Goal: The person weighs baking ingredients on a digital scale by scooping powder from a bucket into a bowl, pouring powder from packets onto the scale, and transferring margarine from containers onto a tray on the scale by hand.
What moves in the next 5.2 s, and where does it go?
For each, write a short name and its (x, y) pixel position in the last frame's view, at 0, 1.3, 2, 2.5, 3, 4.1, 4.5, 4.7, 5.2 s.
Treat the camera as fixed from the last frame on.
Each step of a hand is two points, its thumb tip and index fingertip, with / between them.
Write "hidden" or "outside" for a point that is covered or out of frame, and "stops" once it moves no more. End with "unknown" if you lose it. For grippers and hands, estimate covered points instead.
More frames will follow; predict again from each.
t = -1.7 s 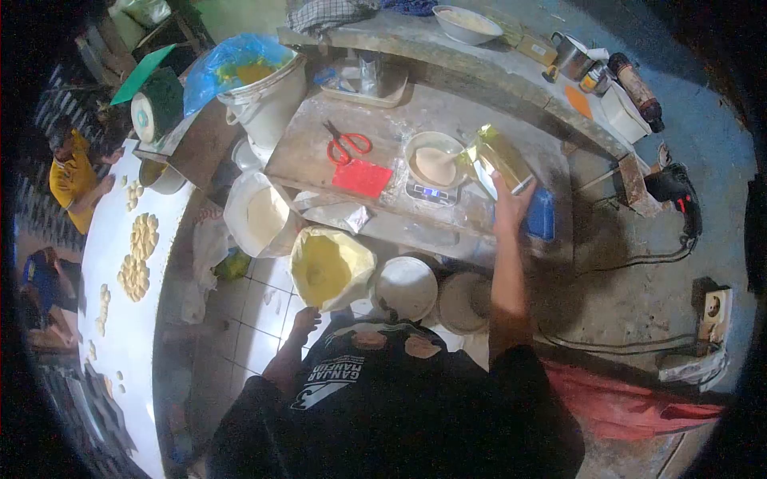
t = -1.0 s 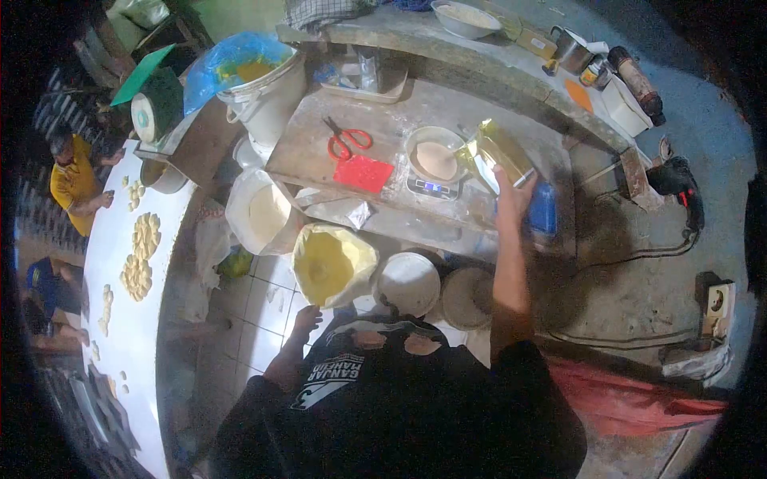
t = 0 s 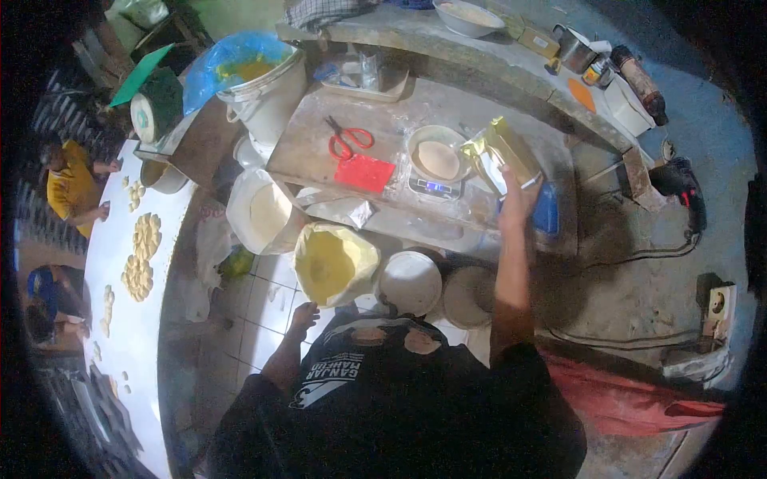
right hand: (506, 169)/(531, 166) (494, 166)/(525, 162) (493, 171)/(524, 168) (493, 168)/(526, 164) (493, 169)/(526, 167) (497, 169)/(524, 163) (509, 167)/(515, 161) (497, 168)/(520, 163) (511, 166)/(526, 161)

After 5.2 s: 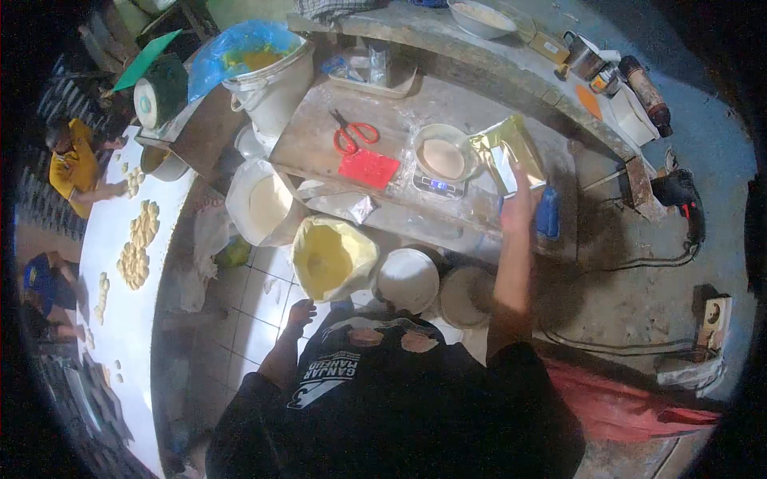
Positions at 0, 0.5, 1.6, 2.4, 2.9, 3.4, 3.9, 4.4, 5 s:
gold foil packet: (508, 156) (501, 158) (420, 163) (405, 70) stops
silver foil packet with label: (379, 63) (379, 63) (379, 63) (378, 62) (377, 61) (364, 62) (349, 198) (399, 184) (498, 165)
left hand: (312, 299)/(314, 301) (312, 299)/(313, 301) (345, 223)/(340, 212) (398, 70)/(394, 71) (387, 60)/(377, 57) (350, 64)/(349, 73) (320, 199)/(320, 207) (404, 209)/(401, 195) (304, 263)/(300, 253)
right hand: (517, 168)/(532, 164) (503, 171)/(531, 169) (445, 169)/(415, 161) (448, 285)/(439, 273) (466, 284)/(458, 278) (438, 259)/(429, 252) (378, 208)/(353, 205) (423, 207)/(399, 199) (513, 173)/(529, 171)

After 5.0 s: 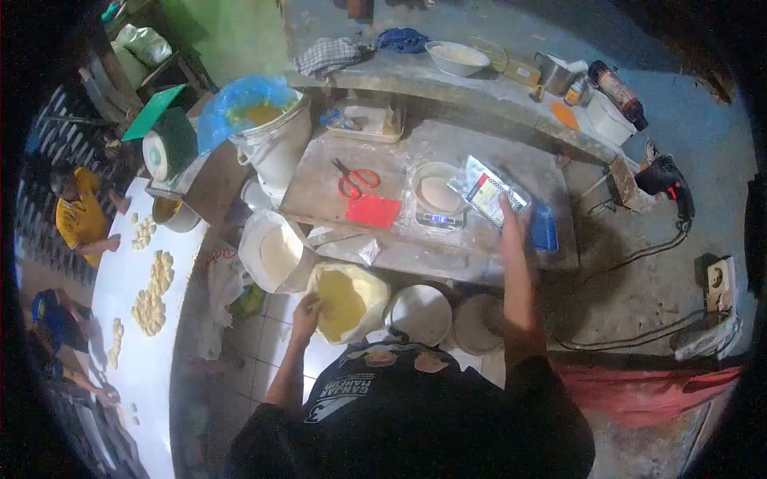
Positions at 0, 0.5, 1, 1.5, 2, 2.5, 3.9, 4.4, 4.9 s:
left hand: (321, 304)/(316, 296) (314, 365)/(315, 368) (312, 340)/(312, 340) (316, 347)/(317, 346) stops

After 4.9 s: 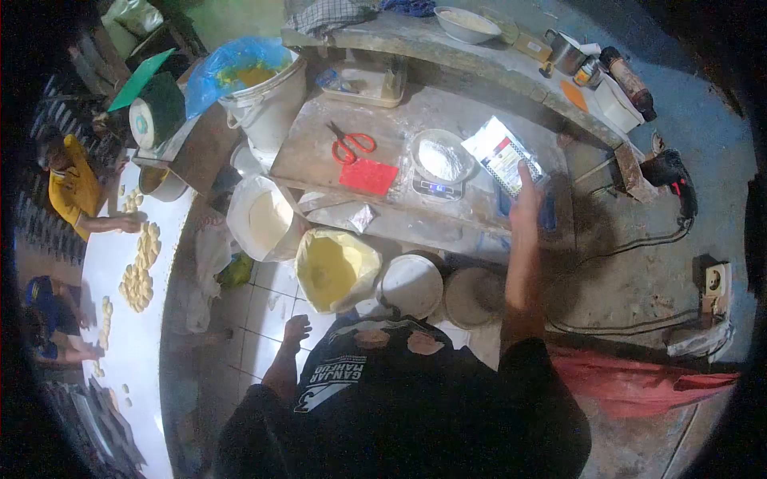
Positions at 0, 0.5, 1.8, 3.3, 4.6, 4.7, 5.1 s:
silver foil packet with label: (503, 157) (501, 158) (498, 155) (499, 154) (386, 190) (382, 171) (374, 72)
left hand: (307, 317)/(308, 317) (307, 318)/(308, 317) (307, 315)/(310, 313) (310, 318)/(312, 317) (366, 194)/(362, 199) (360, 166)/(358, 176) (363, 63)/(361, 71)
right hand: (522, 165)/(527, 161) (513, 165)/(534, 162) (505, 159)/(527, 153) (509, 159)/(530, 155) (406, 199)/(375, 200) (401, 192)/(370, 195) (441, 252)/(429, 245)

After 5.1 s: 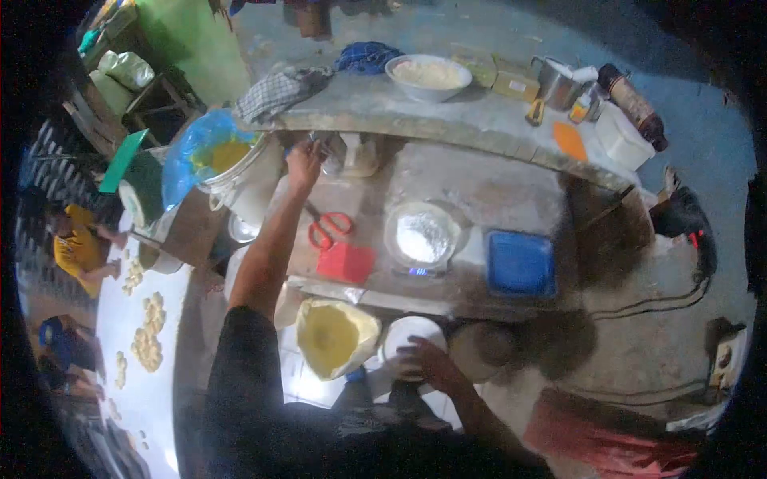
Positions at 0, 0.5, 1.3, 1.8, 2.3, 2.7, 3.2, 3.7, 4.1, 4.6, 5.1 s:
translucent plastic weighing bowl: (423, 234) (423, 234) (431, 328) outside outside outside outside outside (357, 474) (421, 314) (409, 212)
left hand: (320, 143)/(322, 150) (351, 207)/(339, 192) (293, 376)/(290, 368) (310, 399)/(315, 396) (301, 471)/(303, 466) (274, 478)/(276, 474) (239, 462)/(239, 458) (248, 465)/(250, 461) (264, 435)/(267, 433) (280, 385)/(285, 383) (293, 399)/(295, 399)
right hand: (416, 351)/(406, 340) (476, 288)/(471, 285) (446, 361)/(442, 361) outside outside outside outside outside (381, 473)/(382, 471) (443, 343)/(443, 339) (435, 222)/(435, 221)

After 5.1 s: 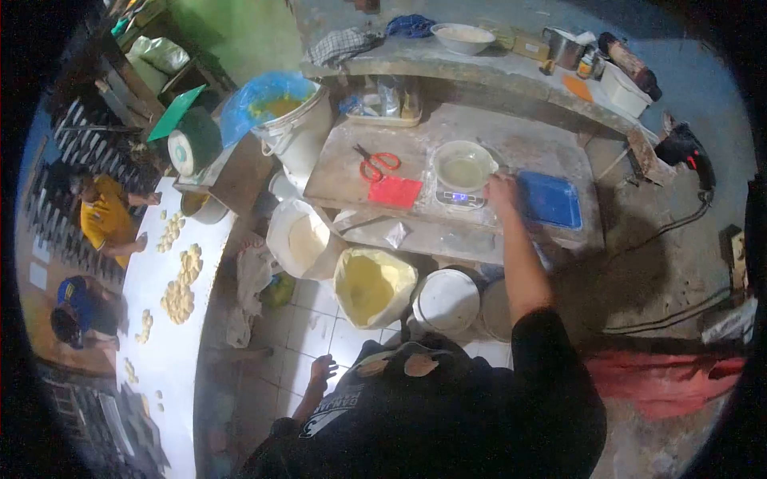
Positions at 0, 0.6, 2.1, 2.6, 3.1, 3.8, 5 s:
left hand: (331, 355)/(332, 356) (336, 335)/(323, 327) (338, 349)/(333, 340) (338, 350)/(334, 339) (339, 350)/(334, 339) (329, 341)/(323, 328) (316, 342)/(308, 332)
right hand: (489, 175)/(488, 176) (390, 294)/(395, 296) (386, 280)/(389, 282) (381, 290)/(385, 295) (373, 288)/(378, 292) (390, 286)/(401, 288) (394, 275)/(400, 281)

